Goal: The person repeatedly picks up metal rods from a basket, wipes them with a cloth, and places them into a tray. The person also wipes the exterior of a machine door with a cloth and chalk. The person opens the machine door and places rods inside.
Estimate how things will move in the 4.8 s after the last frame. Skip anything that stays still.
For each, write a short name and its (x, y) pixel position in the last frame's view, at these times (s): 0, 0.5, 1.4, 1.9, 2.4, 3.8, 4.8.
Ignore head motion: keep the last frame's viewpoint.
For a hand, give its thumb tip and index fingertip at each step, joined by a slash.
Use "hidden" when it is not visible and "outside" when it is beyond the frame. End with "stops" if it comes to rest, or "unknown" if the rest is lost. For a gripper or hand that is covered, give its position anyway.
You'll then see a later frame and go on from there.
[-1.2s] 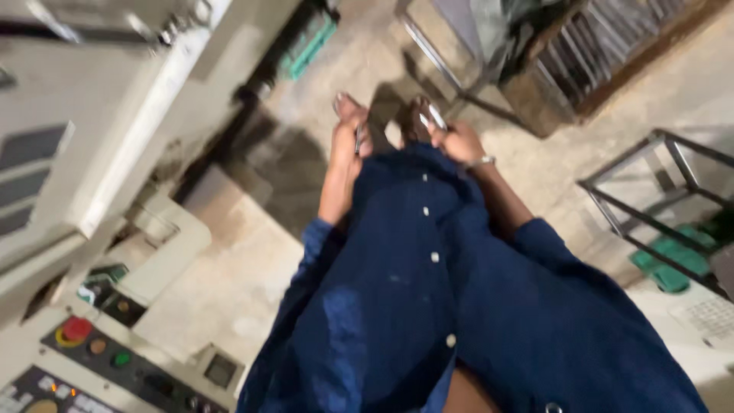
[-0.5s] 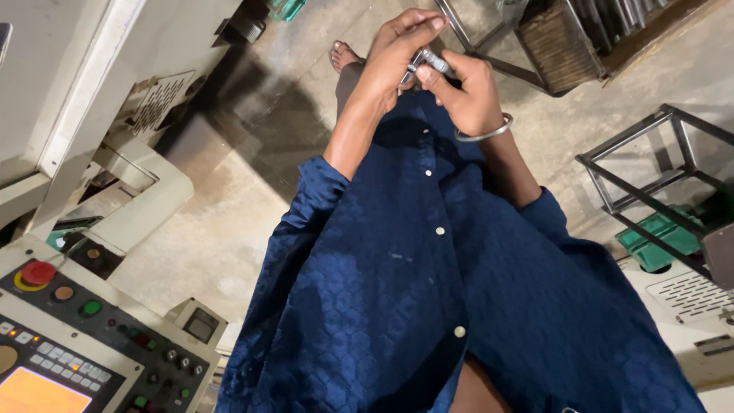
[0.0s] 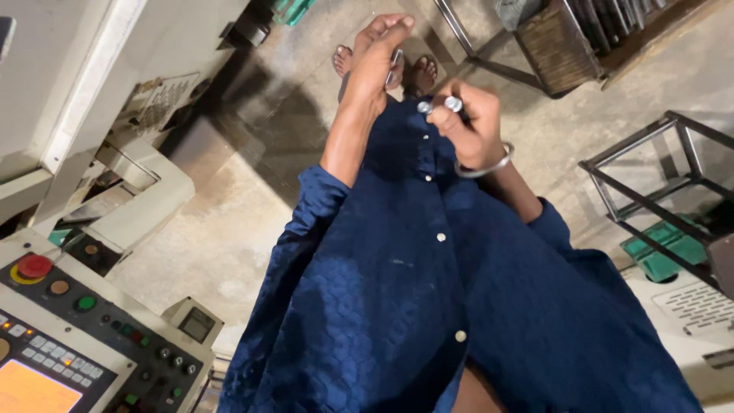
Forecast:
small flat metal snap gauge: (393, 67) (410, 83) (428, 70) (423, 68) (420, 39) (422, 46) outside
pair of shiny metal rods: (443, 106) (439, 80) (462, 71) (451, 64) (458, 57) (451, 40) outside
left hand: (410, 19)/(411, 20) (437, 32)/(440, 34) (461, 23)/(461, 12) (457, 27)/(455, 9) outside outside outside
right hand: (434, 103)/(437, 106) (424, 88)/(436, 95) (446, 74)/(456, 89) (438, 66)/(455, 74) (442, 61)/(443, 67) (438, 51)/(439, 63) outside

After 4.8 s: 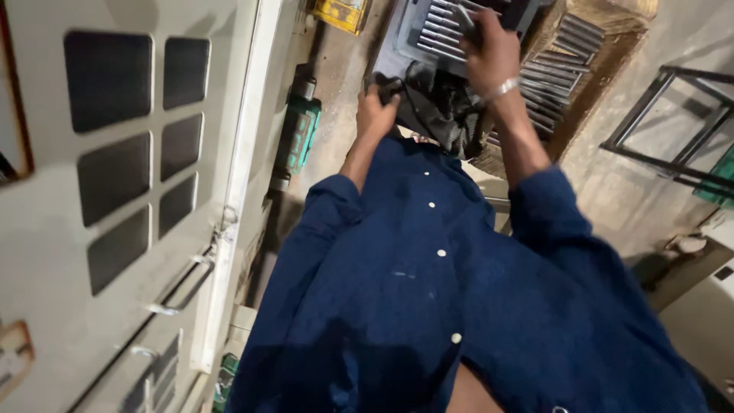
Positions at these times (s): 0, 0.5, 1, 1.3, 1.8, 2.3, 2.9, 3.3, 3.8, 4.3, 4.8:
grey-green cloth: (442, 107) (442, 107) (442, 107) (428, 100) (426, 99) (419, 180) (452, 183) (419, 152) (412, 122) (425, 136) (445, 95)
left hand: (401, 85)/(381, 74) (344, 88)/(343, 90) (363, 83)/(363, 82) (399, 92)/(397, 92) (421, 111)/(428, 104) (434, 210)/(440, 200) (477, 208)/(487, 194) (407, 199)/(422, 182) (422, 155)/(439, 135) (439, 124)/(451, 135) (441, 87)/(453, 105)

